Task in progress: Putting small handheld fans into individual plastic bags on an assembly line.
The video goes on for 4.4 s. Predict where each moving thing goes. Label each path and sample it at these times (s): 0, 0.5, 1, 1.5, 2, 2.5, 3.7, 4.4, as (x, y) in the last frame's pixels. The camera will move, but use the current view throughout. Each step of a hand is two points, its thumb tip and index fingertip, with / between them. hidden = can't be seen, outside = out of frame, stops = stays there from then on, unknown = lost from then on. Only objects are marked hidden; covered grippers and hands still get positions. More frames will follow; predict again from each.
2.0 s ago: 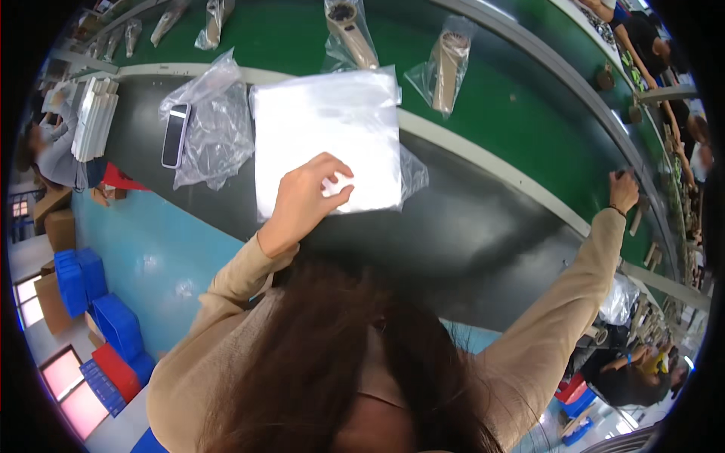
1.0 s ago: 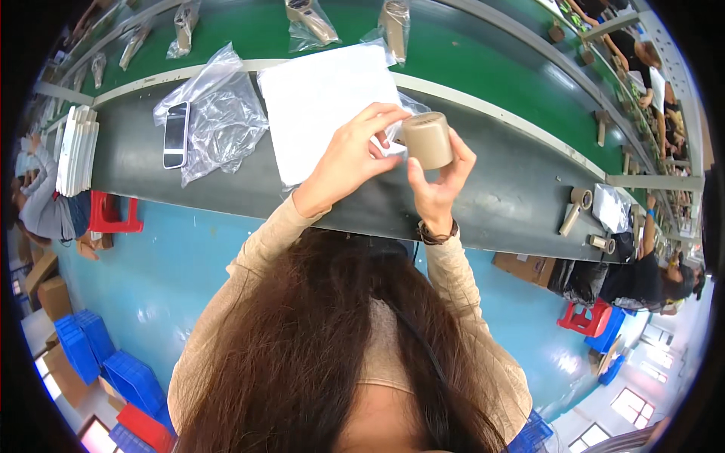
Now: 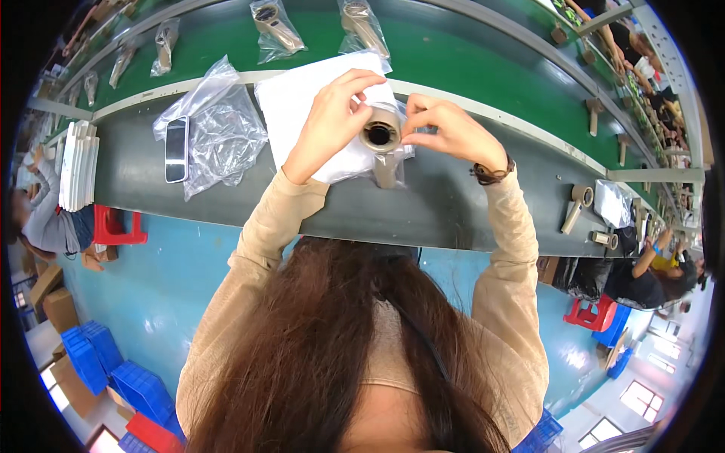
beige handheld fan: (383, 138) (356, 152) (374, 148) (452, 28) (339, 5) stops
beige handheld fan: (594, 116) (594, 116) (594, 116) (594, 116) (594, 116) (594, 116) (554, 72) (419, 150)
clear plastic bag: (387, 153) (358, 158) (375, 148) (446, 39) (333, 8) stops
left hand: (360, 104)/(381, 79) (364, 107)/(378, 79) (380, 109)/(397, 90) (386, 162)/(390, 145) (375, 151)/(376, 151) (372, 132)/(372, 129) (357, 146)/(364, 136) (370, 155)/(383, 121)
right hand: (409, 147)/(408, 134) (397, 159)/(385, 152) (403, 110)/(402, 113) (482, 1)/(481, 3) (466, 3)/(467, 5) (517, 111)/(506, 108) (543, 65)/(560, 66) (415, 166)/(456, 158)

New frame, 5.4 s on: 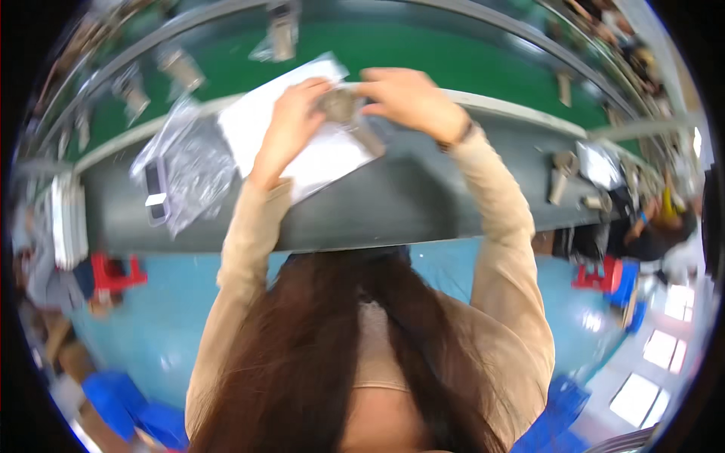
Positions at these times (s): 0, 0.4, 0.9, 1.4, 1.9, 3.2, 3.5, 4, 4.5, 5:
beige handheld fan: (346, 113) (364, 123) (455, 47) (347, 51) stops
beige handheld fan: (564, 86) (564, 86) (564, 86) (564, 86) (540, 65) (393, 159) (397, 168) (403, 163) (361, 148) (350, 140)
clear plastic bag: (349, 122) (353, 126) (455, 45) (345, 56) stops
left hand: (315, 113)/(331, 84) (302, 106)/(325, 80) (341, 155)/(341, 141) (345, 162)/(345, 158) (332, 168)/(325, 162) (332, 155)/(344, 126) (333, 159)/(346, 127) (343, 164)/(360, 128) (341, 146)/(359, 109) (338, 129)/(348, 91)
right hand: (362, 112)/(354, 90) (340, 91)/(343, 84) (436, 30)/(444, 35) (440, 7)/(451, 8) (526, 65)/(547, 71) (409, 169)/(447, 143) (420, 179)/(455, 152) (412, 179)/(451, 154) (361, 166)/(379, 127) (348, 155)/(354, 113)

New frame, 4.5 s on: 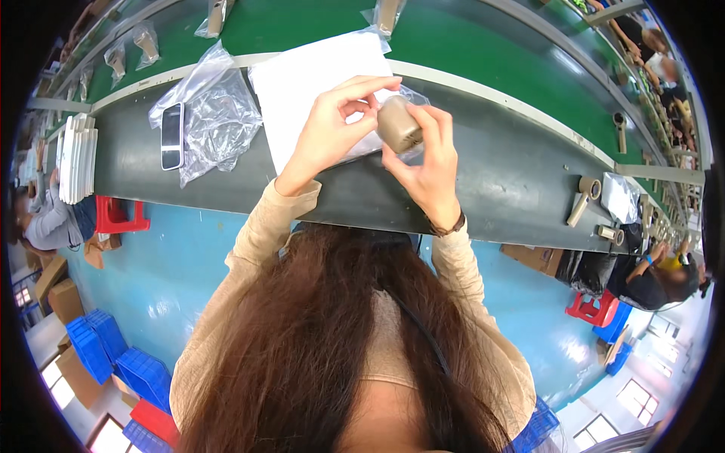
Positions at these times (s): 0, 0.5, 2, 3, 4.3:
beige handheld fan: (400, 123) (388, 113) (452, 31) (430, 10) (430, 10)
beige handheld fan: (620, 131) (620, 131) (620, 131) (620, 131) (594, 94)
clear plastic bag: (372, 122) (367, 116) (446, 37) (424, 13) (424, 13)
left hand: (375, 119)/(400, 85) (375, 101)/(392, 63) (375, 145)/(375, 140) (371, 131)/(372, 114) (356, 143)/(362, 128)
right hand: (391, 144)/(418, 107) (379, 131)/(393, 89) (480, 2)/(480, 4) (531, 125)/(515, 119) (584, 90)/(601, 94)

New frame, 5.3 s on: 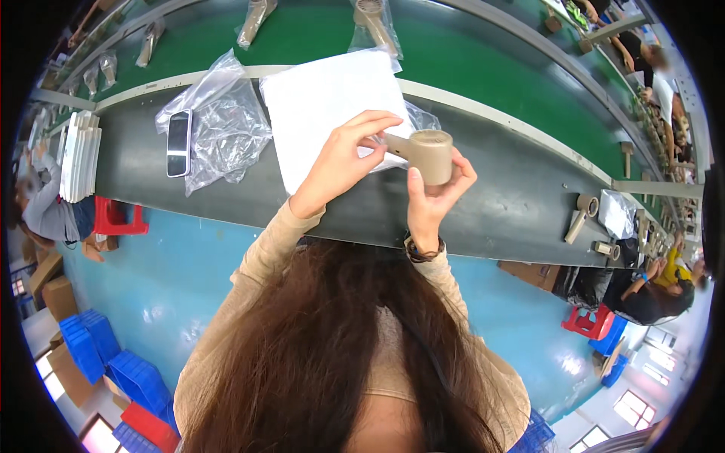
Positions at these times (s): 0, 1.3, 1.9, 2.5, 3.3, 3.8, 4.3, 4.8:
beige handheld fan: (421, 153) (399, 111) (384, 121) (484, 64) (436, 22) stops
clear plastic bag: (385, 147) (398, 125) (388, 128) (472, 74) (430, 28) stops
left hand: (380, 147)/(402, 121) (360, 92)/(369, 77) (356, 93)/(366, 77) (392, 158)/(394, 144) (376, 140)/(377, 131) (373, 146)/(378, 138) (380, 139)/(386, 125) (379, 144)/(385, 124)
right hand: (412, 168)/(459, 153) (400, 84)/(395, 83) (408, 106)/(408, 106) (508, 29)/(503, 31) (512, 90)/(504, 85) (434, 76)/(455, 63) (454, 76)/(464, 69) (399, 144)/(397, 135)

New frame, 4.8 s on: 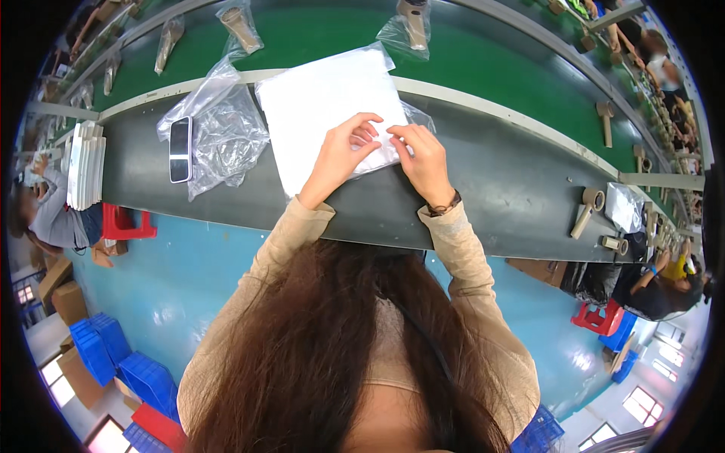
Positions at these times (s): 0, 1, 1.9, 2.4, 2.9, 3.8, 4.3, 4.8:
beige handheld fan: (605, 122) (605, 122) (586, 91) (474, 144) (390, 139) (362, 117) (442, 53) (401, 19)
clear plastic bag: hidden hidden hidden hidden (367, 133) (372, 121) (443, 53) (401, 20)
left hand: (375, 142)/(379, 122) (367, 144)/(372, 127) (347, 153)/(352, 143) (358, 141)/(369, 124) (379, 133)/(392, 104) (349, 90)/(359, 67) (391, 152)/(389, 137) (386, 156)/(386, 153)
right hand: (394, 142)/(392, 132) (426, 150)/(427, 136) (575, 91)/(591, 90) (504, 157)/(505, 131) (390, 146)/(428, 120) (398, 114)/(398, 108) (473, 10)/(474, 13) (475, 0)/outside

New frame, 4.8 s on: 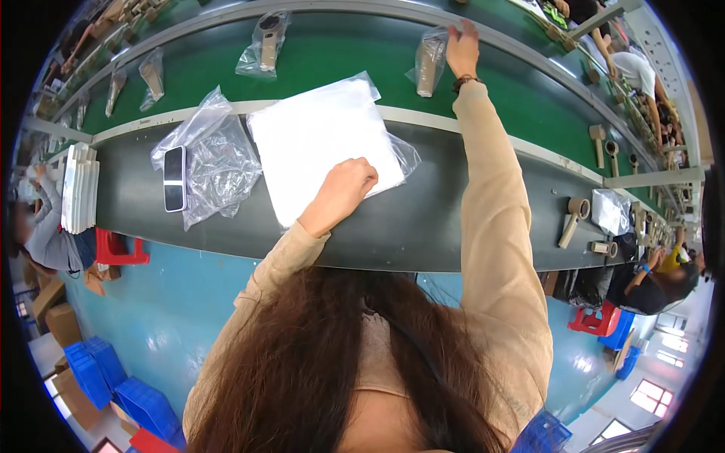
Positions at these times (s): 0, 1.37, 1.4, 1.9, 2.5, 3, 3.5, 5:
beige handheld fan: (598, 144) (598, 144) (598, 144) (598, 144) (598, 144) (598, 144) (559, 107) (344, 140)
left hand: (373, 184)/(372, 180) (361, 167)/(361, 150) (360, 167)/(360, 150) (342, 178)/(352, 166) (351, 169)/(358, 160) (343, 170)/(350, 167) (335, 180)/(344, 168) (349, 109)/(365, 76)
right hand: (452, 22)/(457, 19) (377, 169)/(383, 152) (377, 169)/(382, 153) (373, 175)/(383, 156) (517, 434)/outside (503, 157)/(501, 147) (549, 99)/(564, 104) (355, 150)/(366, 108)

